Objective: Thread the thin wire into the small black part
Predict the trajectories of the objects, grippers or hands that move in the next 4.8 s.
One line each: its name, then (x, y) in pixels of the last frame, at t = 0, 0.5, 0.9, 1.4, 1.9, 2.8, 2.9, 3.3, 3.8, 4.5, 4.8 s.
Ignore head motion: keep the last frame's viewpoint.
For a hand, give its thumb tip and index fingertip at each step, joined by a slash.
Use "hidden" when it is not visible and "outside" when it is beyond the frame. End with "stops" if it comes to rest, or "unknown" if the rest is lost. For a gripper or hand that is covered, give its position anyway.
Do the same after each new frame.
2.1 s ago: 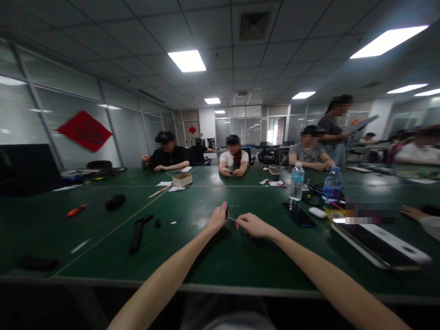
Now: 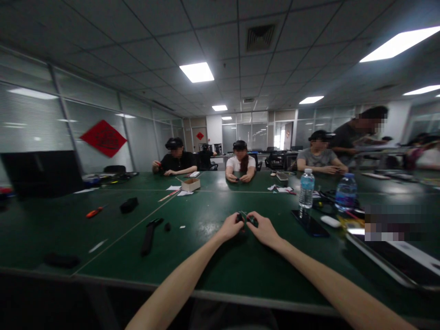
left hand: (241, 224)/(245, 221) (248, 227)/(246, 223) (250, 228)/(247, 222) (250, 229)/(248, 225) (250, 229)/(249, 224) (249, 228)/(248, 225) (249, 229)/(248, 226) (250, 230)/(249, 225) (248, 223)/(248, 224) (245, 221)/(243, 230) (244, 222)/(245, 229)

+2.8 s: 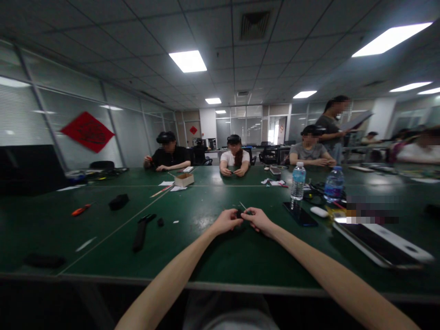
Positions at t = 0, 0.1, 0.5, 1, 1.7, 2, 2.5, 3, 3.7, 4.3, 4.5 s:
small black-handled screwdriver: (247, 212) (247, 212) (247, 213) (248, 211) (244, 217) (244, 217) (242, 218) (240, 219) (242, 217) (246, 211) (246, 212)
left hand: (243, 221)/(242, 217) (243, 221)/(241, 218) (243, 222)/(242, 218) (241, 216)/(241, 217) (238, 213)/(237, 223) (238, 214)/(239, 221) (236, 214)/(237, 222) (237, 217)/(236, 222) (240, 218)/(238, 226) (243, 215)/(242, 221) (241, 216)/(240, 221)
right hand: (243, 214)/(244, 215) (243, 215)/(244, 216) (243, 216)/(244, 216) (243, 213)/(245, 214) (242, 221)/(240, 217) (242, 222)/(239, 218) (242, 222)/(238, 217) (241, 223)/(236, 218) (239, 226)/(240, 219) (241, 219)/(244, 213) (242, 219)/(243, 214)

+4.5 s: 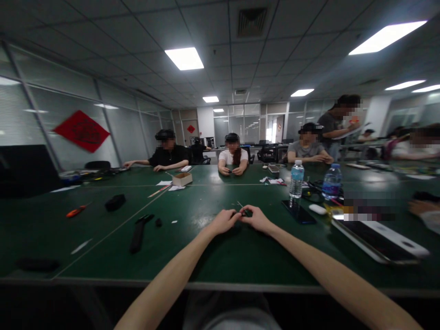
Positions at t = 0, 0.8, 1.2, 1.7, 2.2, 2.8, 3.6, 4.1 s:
black plastic device body: (234, 214) (234, 215) (235, 213) (236, 213) (235, 213) (236, 212) (225, 210) (225, 209)
left hand: (241, 215)/(239, 220) (241, 216)/(238, 221) (241, 218)/(239, 214) (241, 218)/(240, 213) (241, 218)/(240, 214) (241, 214)/(243, 210) (227, 202)/(232, 205) (226, 201)/(230, 206)
right hand: (241, 218)/(242, 213) (241, 220)/(241, 217) (241, 221)/(241, 215) (241, 220)/(240, 214) (241, 220)/(241, 215) (241, 216)/(242, 212) (240, 221)/(235, 217) (240, 222)/(234, 217)

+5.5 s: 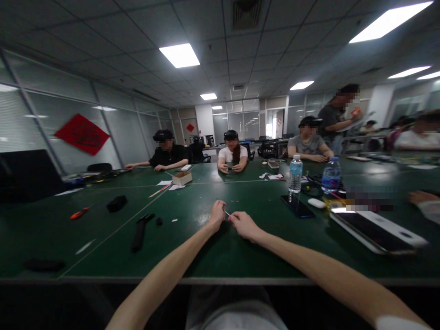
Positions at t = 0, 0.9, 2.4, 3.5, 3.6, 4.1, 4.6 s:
small black-handled screwdriver: (232, 216) hidden (244, 204) stops
black plastic device body: (223, 210) (223, 207) (231, 210) stops
left hand: (224, 204)/(227, 205) (224, 202)/(225, 204) (238, 214)/(236, 208) (239, 214)/(241, 210) stops

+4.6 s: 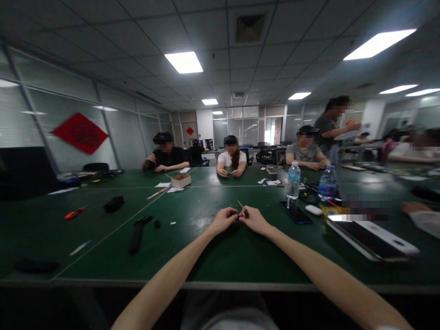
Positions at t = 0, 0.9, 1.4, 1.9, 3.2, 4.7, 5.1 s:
small black-handled screwdriver: (245, 212) (244, 213) (244, 212) (243, 213) (237, 216) (247, 206) (252, 204)
black plastic device body: (233, 216) (234, 217) (232, 215) (232, 214) (224, 209) stops
left hand: (238, 216)/(239, 213) (237, 221)/(241, 212) (238, 218)/(239, 212) (238, 217)/(238, 212) (223, 202)/(228, 209) stops
right hand: (241, 218)/(243, 217) (246, 219)/(243, 217) (243, 219)/(243, 218) (243, 219)/(243, 219) (238, 221)/(233, 219) (245, 207)/(243, 209) (250, 208)/(251, 208)

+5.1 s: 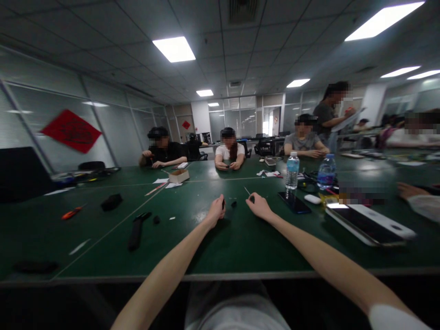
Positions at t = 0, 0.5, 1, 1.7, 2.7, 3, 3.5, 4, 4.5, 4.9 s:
small black-handled screwdriver: (251, 196) (240, 198) (234, 197) (248, 204) (250, 204) (250, 204) (250, 203) (250, 204) (244, 210) (243, 211)
black plastic device body: (223, 204) (221, 203) (220, 203) (236, 207) (235, 208) (236, 207) (236, 208) (236, 211) stops
small black plastic cap: (234, 204) (234, 204) (228, 203) hidden (241, 210) (240, 209) (237, 208) (237, 210) hidden hidden
left hand: (223, 195)/(226, 204) (227, 198)/(226, 204) (226, 197)/(227, 204) (242, 210)/(241, 207) (241, 211)/(241, 205) (240, 209)/(243, 205) (239, 207)/(243, 206) (238, 206)/(240, 205) (236, 206)/(239, 209) (236, 207)/(239, 211)
right hand: (249, 200)/(250, 200) (238, 202)/(241, 201) (232, 206)/(235, 201) (244, 212)/(245, 209) (241, 208)/(246, 209) (240, 210)/(245, 211) (241, 209)/(247, 209) (241, 207)/(247, 210) (241, 215)/(245, 216) (241, 215)/(244, 216)

